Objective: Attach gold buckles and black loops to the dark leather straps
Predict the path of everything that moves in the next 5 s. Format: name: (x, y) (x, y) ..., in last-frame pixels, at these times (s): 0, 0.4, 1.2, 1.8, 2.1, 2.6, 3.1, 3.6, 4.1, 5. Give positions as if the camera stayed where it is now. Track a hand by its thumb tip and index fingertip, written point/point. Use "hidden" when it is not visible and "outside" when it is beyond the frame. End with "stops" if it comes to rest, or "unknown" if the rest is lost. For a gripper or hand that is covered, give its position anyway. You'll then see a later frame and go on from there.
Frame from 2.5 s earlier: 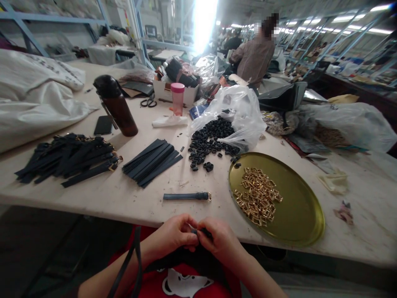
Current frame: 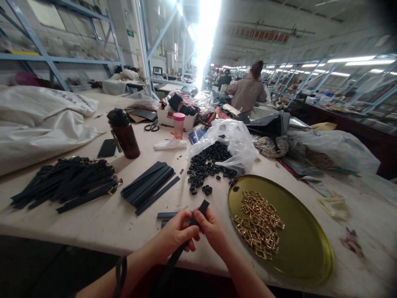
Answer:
dark leather strap: (188, 233) (173, 237) (193, 228) (200, 227) (202, 231) (200, 227) (196, 224) (193, 230) (195, 235) (200, 238)
small black loop: hidden (194, 193) (202, 221) hidden hidden hidden hidden hidden hidden hidden
gold buckle: hidden hidden hidden hidden (238, 217) (235, 213) (205, 225) (205, 235) (208, 229) (197, 239)
left hand: (197, 224)/(196, 222) (185, 219)/(188, 217) (193, 230)/(193, 242) (200, 231)/(198, 240) (204, 235)/(201, 244) (209, 233)/(207, 236) (206, 227)/(203, 229) (206, 235)/(204, 238) (196, 237)/(197, 246) (201, 243)/(198, 251)
right hand: (198, 208)/(196, 214) (195, 195)/(193, 195) (204, 219)/(203, 216) (240, 215)/(239, 217) (242, 216)/(240, 218) (235, 213)/(235, 217) (204, 225)/(207, 227) (206, 242)/(208, 213) (210, 227)/(210, 224) (205, 235)/(203, 243)

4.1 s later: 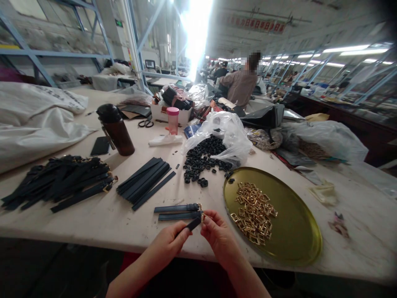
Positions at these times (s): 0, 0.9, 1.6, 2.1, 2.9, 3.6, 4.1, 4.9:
dark leather strap: (191, 226) (196, 228) (197, 231) (191, 213) (187, 208) (189, 217) (185, 220) (182, 227)
gold buckle: (203, 219) (193, 229) (189, 233) hidden hidden hidden hidden hidden
small black loop: hidden hidden hidden hidden (203, 189) (195, 214) (191, 217) (193, 229)
left hand: (192, 228)/(193, 236) (197, 233)/(194, 241) (199, 236)/(187, 240) (191, 222)/(195, 220) (187, 211)/(188, 215) (192, 220)/(191, 230) (190, 225)/(192, 233) (189, 227)/(184, 225)
right hand: (205, 218)/(205, 215) (200, 225)/(199, 232) (193, 232)/(198, 238) (189, 218)/(191, 225) (207, 189)/(205, 192) (198, 211)/(193, 212) (195, 214)/(192, 218) (191, 225)/(188, 229)

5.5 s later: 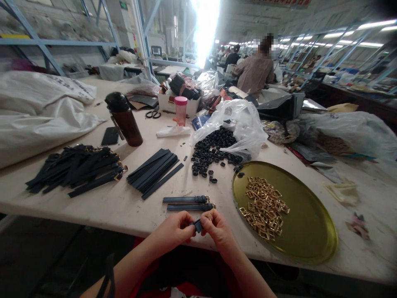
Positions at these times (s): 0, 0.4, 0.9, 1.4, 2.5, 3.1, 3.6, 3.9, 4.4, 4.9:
dark leather strap: (195, 224) (196, 226) (196, 230) (196, 241) (198, 205) hidden hidden hidden hidden hidden
dark leather strap: hidden hidden hidden hidden hidden hidden hidden (149, 175) (184, 211) (186, 221)
gold buckle: (209, 217) (211, 218) (211, 225) hidden hidden hidden hidden hidden hidden hidden
small black loop: (198, 225) (199, 226) (199, 230) (199, 240) hidden hidden hidden hidden hidden hidden
small black loop: hidden hidden hidden hidden hidden hidden hidden hidden (211, 180) (224, 189)
left hand: (198, 226)/(196, 231) (198, 229)/(198, 229) (201, 237)/(205, 235) (198, 244)/(195, 256) (194, 205)/(198, 201) (78, 158)/(80, 149) (150, 168)/(149, 168) (157, 165)/(158, 165) (189, 207)/(192, 200) (194, 217)/(198, 212)
right hand: (202, 217)/(209, 224) (203, 218)/(206, 215) (204, 223)/(203, 225) (204, 234)/(204, 239) (206, 197)/(202, 194) (203, 203)/(201, 197) (201, 202)/(199, 197) (203, 201)/(200, 197) (213, 182)/(212, 180) (224, 191)/(221, 188)

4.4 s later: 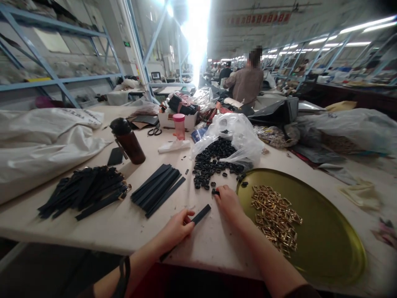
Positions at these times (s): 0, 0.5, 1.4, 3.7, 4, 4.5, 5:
dark leather strap: (189, 228) (191, 239) (191, 252) (213, 241) (212, 240) (210, 227) (203, 227)
small black loop: (215, 192) (228, 201) (220, 212) hidden hidden hidden hidden
gold buckle: hidden hidden hidden (252, 224) (251, 223) (229, 222) (215, 231)
left hand: (193, 224)/(196, 215) (198, 235)/(203, 228) (200, 244)/(204, 230) (211, 245)/(215, 237) (212, 242)/(214, 252) (218, 230)/(219, 236) (204, 228)/(208, 240)
right hand: (217, 194)/(216, 192) (228, 204)/(225, 200) (219, 213)/(217, 214) (211, 248)/(215, 223) (255, 221)/(257, 227) (229, 223)/(231, 227) (216, 229)/(217, 226)

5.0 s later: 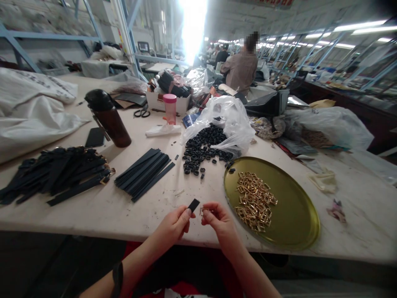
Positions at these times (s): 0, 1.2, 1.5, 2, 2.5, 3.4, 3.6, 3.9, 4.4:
dark leather strap: (190, 209) (192, 217) (192, 219) (191, 223) (195, 222) (180, 200) (186, 200) stops
gold buckle: (202, 212) (190, 217) (189, 220) (188, 223) (189, 224) hidden hidden hidden (179, 208)
small black loop: hidden hidden hidden hidden (201, 176) (196, 184) (196, 192) (192, 198) (192, 202)
left hand: (191, 210)/(195, 221) (195, 222)/(194, 233) (194, 223)/(193, 231) (192, 226)/(188, 234) (195, 226)/(188, 237) (184, 201)/(182, 208) (190, 200)/(189, 207) (187, 200)/(187, 206) (191, 203)/(188, 210)
right hand: (203, 211)/(204, 209) (197, 218)/(196, 222) (193, 221)/(194, 222) (193, 227)/(194, 226) (196, 223)/(199, 227) (194, 185)/(198, 189) (199, 190)/(200, 195) (195, 194)/(195, 200) (191, 206)/(192, 202)

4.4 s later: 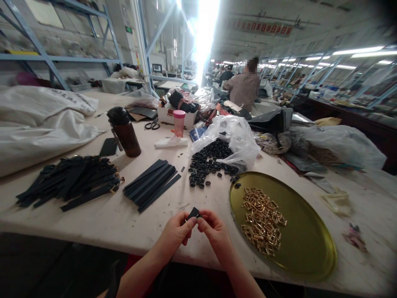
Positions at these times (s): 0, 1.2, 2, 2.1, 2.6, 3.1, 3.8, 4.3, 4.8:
dark leather strap: (191, 215) (193, 228) (192, 237) (194, 235) (193, 248) (193, 257) (194, 251) (192, 249) (196, 250)
gold buckle: (187, 221) hidden (207, 228) (210, 228) hidden hidden (207, 245) (209, 246) (212, 246)
small black loop: (199, 216) (200, 228) (197, 235) (199, 233) (197, 247) (196, 256) (197, 250) (196, 248) (199, 250)
left hand: (198, 217)/(194, 224) (195, 230)/(195, 221) (196, 243)/(199, 244) (196, 243)/(199, 243) (201, 254)/(199, 243) (195, 259)/(199, 249) (195, 251)/(189, 271) (194, 255)/(192, 264) (197, 253)/(195, 271)
right hand: (198, 220)/(198, 216) (208, 220)/(199, 226) (201, 224)/(205, 235) (202, 224)/(207, 232) (201, 246)/(199, 249) (201, 253)/(200, 254) (201, 244)/(200, 248) (198, 250)/(195, 246) (202, 244)/(201, 249)

